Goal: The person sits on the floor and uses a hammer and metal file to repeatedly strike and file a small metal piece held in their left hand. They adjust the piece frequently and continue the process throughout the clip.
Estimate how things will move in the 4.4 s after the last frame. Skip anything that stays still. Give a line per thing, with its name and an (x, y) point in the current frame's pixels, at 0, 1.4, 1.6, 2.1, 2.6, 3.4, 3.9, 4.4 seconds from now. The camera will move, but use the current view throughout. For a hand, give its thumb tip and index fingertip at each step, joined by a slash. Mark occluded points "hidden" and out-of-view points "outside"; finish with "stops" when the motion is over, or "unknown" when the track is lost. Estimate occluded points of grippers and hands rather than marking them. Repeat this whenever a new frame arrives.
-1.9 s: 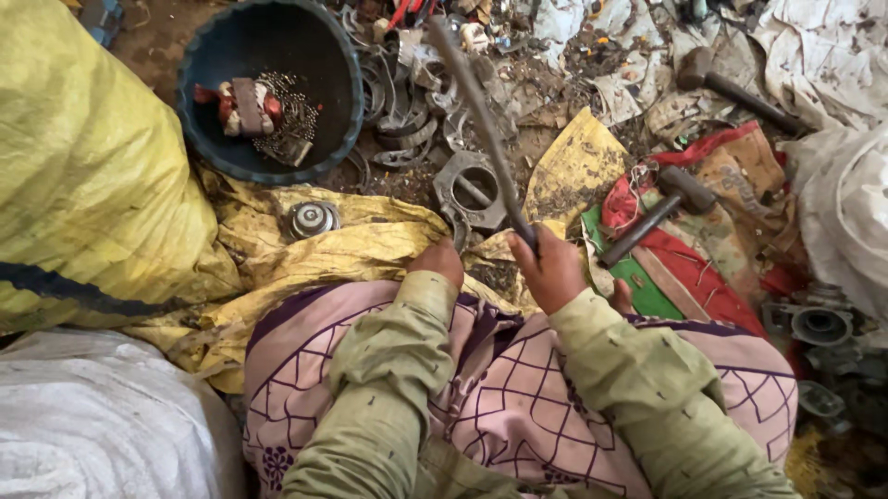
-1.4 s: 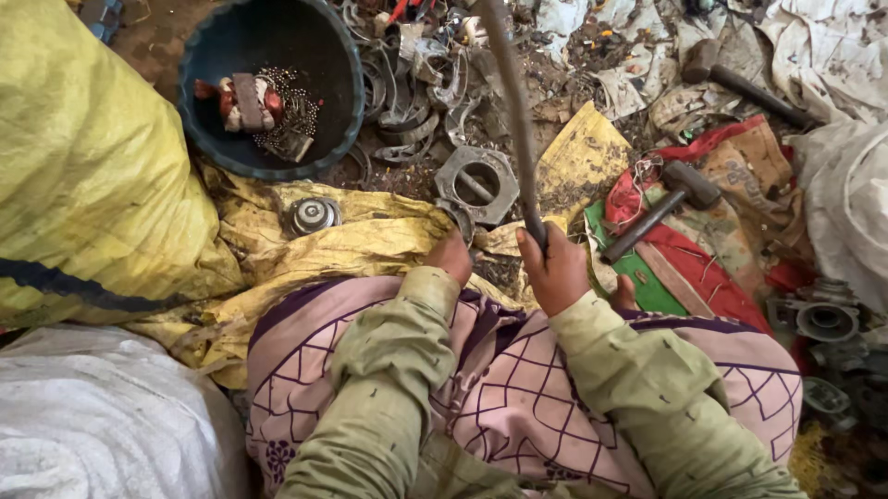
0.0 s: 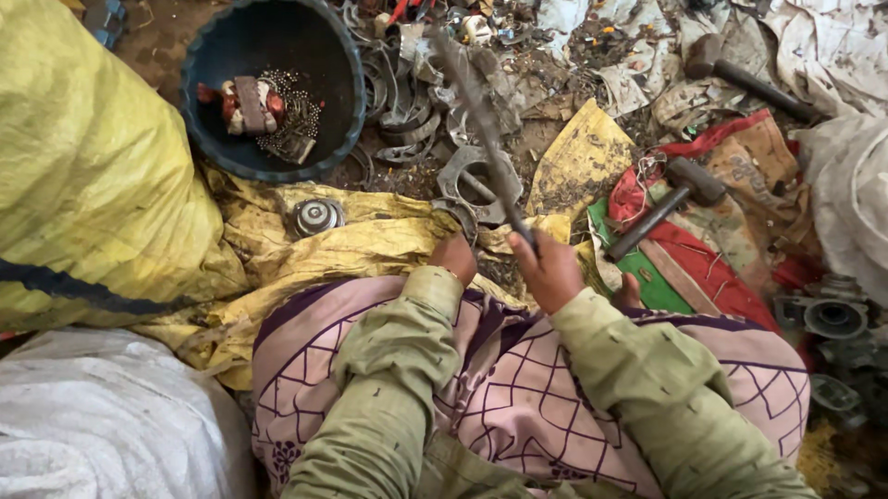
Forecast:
long curved metal blade: (486, 136) (503, 166) (475, 224) (473, 195) (464, 192) (516, 139) (508, 140) (486, 196)
left hand: (471, 241)/(472, 236) (474, 252)/(466, 244) (473, 258)/(467, 255) (473, 257)/(469, 248) (474, 249)/(465, 247) (467, 255)/(464, 251) (465, 249)/(459, 244) (467, 248)/(461, 241)
right hand: (516, 245)/(526, 256) (521, 244)/(533, 252) (493, 259)/(512, 269) (495, 257)/(517, 271) (489, 255)/(505, 268) (525, 236)/(532, 259) (524, 238)/(533, 243) (512, 242)/(532, 257)

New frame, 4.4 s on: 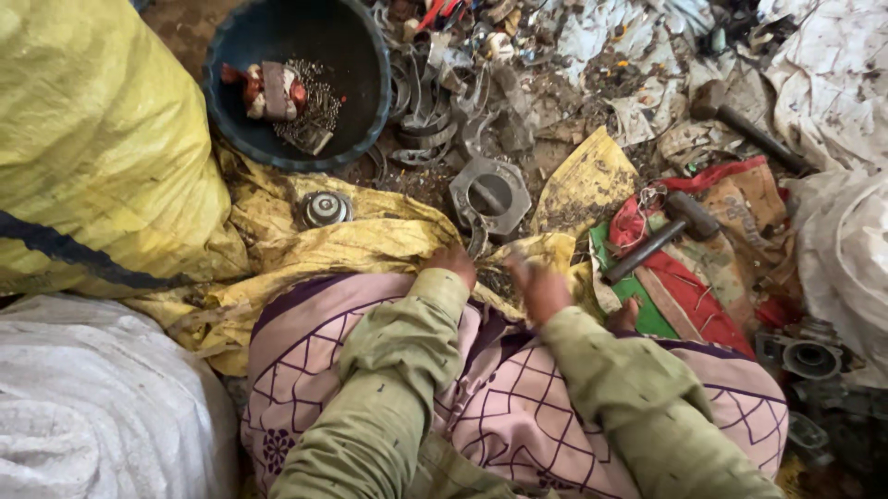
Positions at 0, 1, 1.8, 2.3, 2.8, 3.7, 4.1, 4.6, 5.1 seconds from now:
long curved metal blade: (488, 208) (471, 204) (555, 142) (535, 148) (543, 148) (544, 140) (483, 180) (519, 153) (539, 143)
left hand: (464, 257)/(459, 250) (465, 260)/(460, 259) (464, 256)/(459, 252) (475, 262)/(462, 256) (470, 262)/(461, 256) (468, 269)/(458, 260) (465, 272)/(454, 267) (460, 263)/(456, 256) (460, 264)/(457, 261)
right hand: (509, 256)/(526, 273) (496, 264)/(521, 283) (540, 248)/(536, 271) (532, 253)/(540, 268) (531, 253)/(535, 264) (530, 251)/(529, 275) (509, 261)/(524, 272) (522, 251)/(530, 261) (525, 248)/(535, 264)

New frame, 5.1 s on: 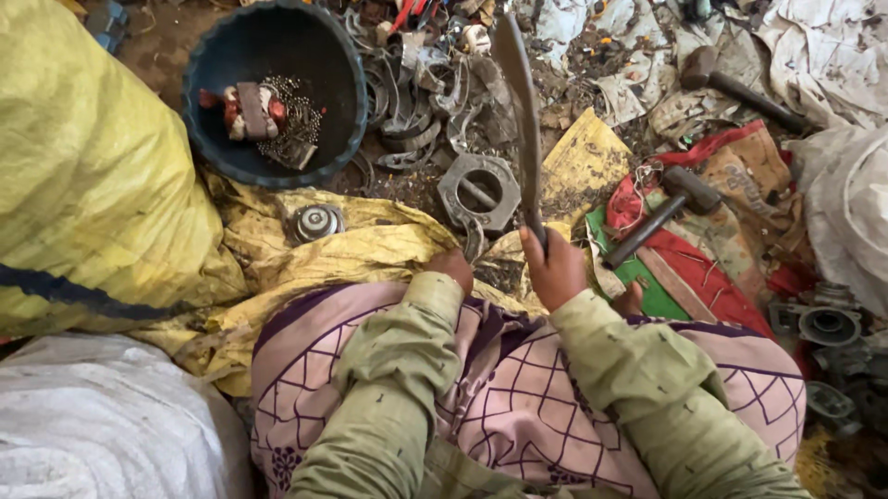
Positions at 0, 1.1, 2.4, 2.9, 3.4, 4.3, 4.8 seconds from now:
long curved metal blade: (529, 132) (474, 195) (481, 179) (515, 133) (524, 141) (513, 141) (484, 201)
small curved metal brake shoe: (473, 236) (468, 232) (469, 219) (469, 216) (468, 217) stops
left hand: (462, 261)/(459, 258) (469, 268)/(458, 261) (445, 223)/(438, 215) (438, 215)/(435, 214) stops
right hand: (525, 240)/(537, 254) (497, 258)/(517, 273) (514, 251)/(535, 262) (530, 236)/(547, 248) (529, 240)/(541, 252) (531, 244)/(547, 251) (512, 252)/(531, 260)

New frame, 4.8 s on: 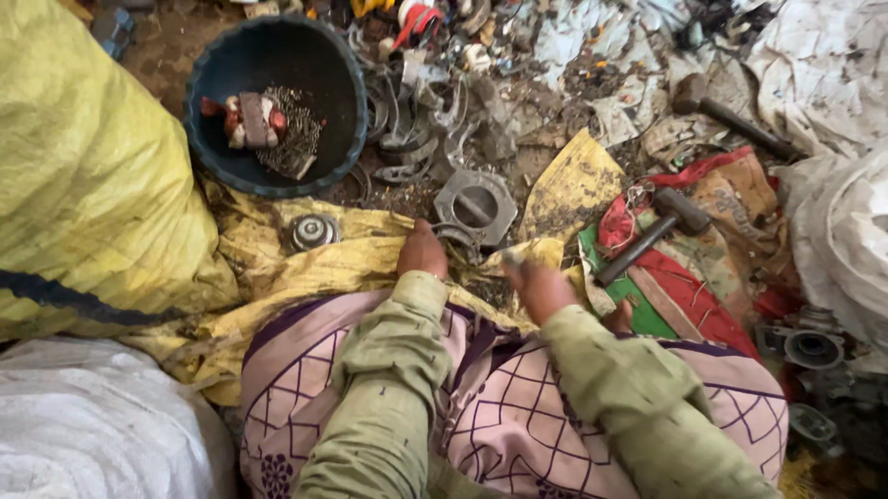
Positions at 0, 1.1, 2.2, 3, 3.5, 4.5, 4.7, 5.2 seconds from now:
long curved metal blade: (479, 215) (462, 210) (448, 216) (450, 206) (487, 170) (509, 163) (462, 192) (472, 190)
left hand: (427, 228)/(424, 227) (426, 228)/(422, 224) (439, 242)/(419, 230) (463, 255)/(444, 234) (475, 255)/(454, 239) (468, 263)/(460, 264) stops
right hand: (505, 267)/(524, 274) (497, 266)/(515, 278) (482, 274)/(501, 290) (466, 268)/(485, 285) (493, 252)/(507, 257) (511, 266)/(524, 273) (487, 268)/(505, 283) (496, 262)/(514, 279)

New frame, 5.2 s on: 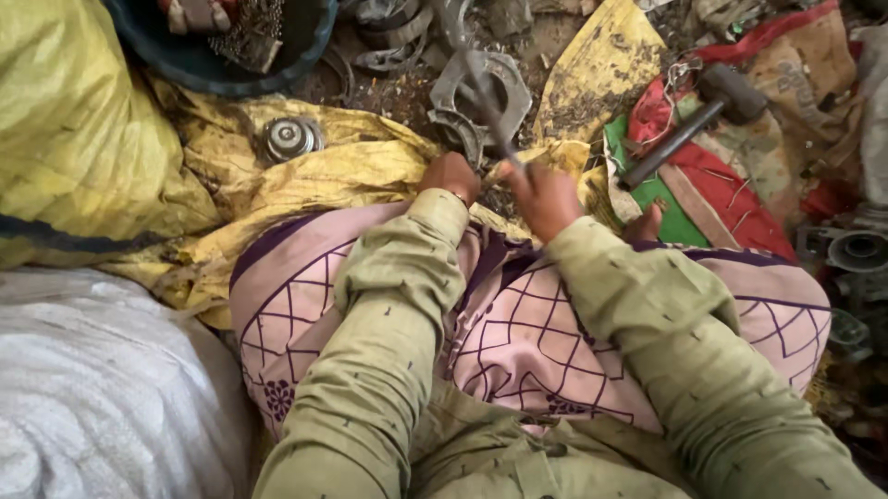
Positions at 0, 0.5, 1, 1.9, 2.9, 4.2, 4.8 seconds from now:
long curved metal blade: (477, 80) (528, 59) (534, 46) (509, 53) (497, 59) (496, 51) (442, 115)
small curved metal brake shoe: (462, 130) (463, 130) (461, 131) (455, 137) (452, 139) (455, 140) (452, 147)
right hand: (506, 167)/(526, 185) (529, 158)/(544, 179) (527, 165)/(539, 177) (518, 168)/(532, 185) (504, 172)/(521, 186) (505, 173)/(524, 186) (480, 182)/(506, 195)

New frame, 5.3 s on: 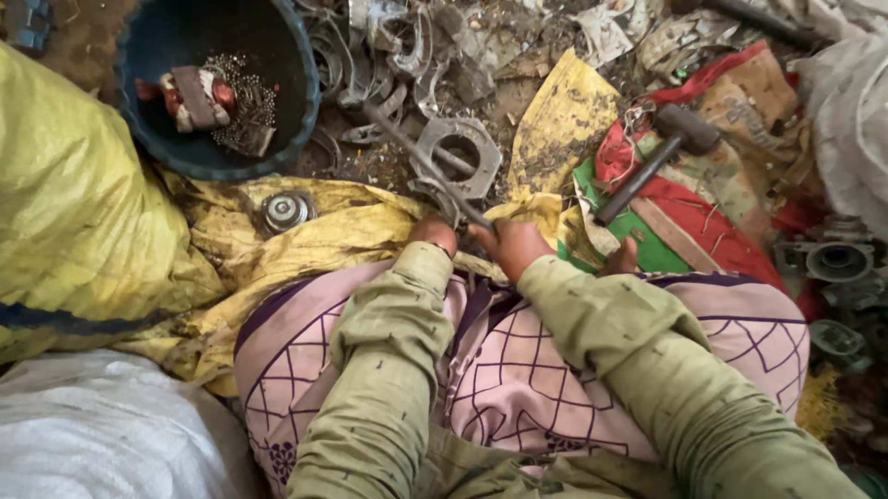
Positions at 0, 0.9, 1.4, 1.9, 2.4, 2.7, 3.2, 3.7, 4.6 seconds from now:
long curved metal blade: (427, 166) (441, 172) (590, 118) (537, 150) (536, 149) (536, 153) (532, 157) (554, 75) (600, 69)
small curved metal brake shoe: (438, 195) (437, 193) (434, 208) (439, 176) (372, 159) (417, 181) (434, 194) (450, 181) (446, 188)
left hand: (461, 224)/(456, 224) (458, 218)/(454, 221) (416, 216)/(401, 190) (439, 195)/(416, 172) (374, 175)/(351, 164) (419, 193)/(390, 164) (439, 210)/(433, 196) (446, 196)/(439, 179) (444, 213)/(433, 204)
right hand: (471, 228)/(493, 233) (477, 227)/(500, 236) (558, 154)/(564, 174) (519, 178)/(523, 191) (518, 182)/(521, 195) (515, 189)/(519, 203) (511, 211)/(518, 216) (534, 200)/(546, 214) (539, 217)/(549, 209)

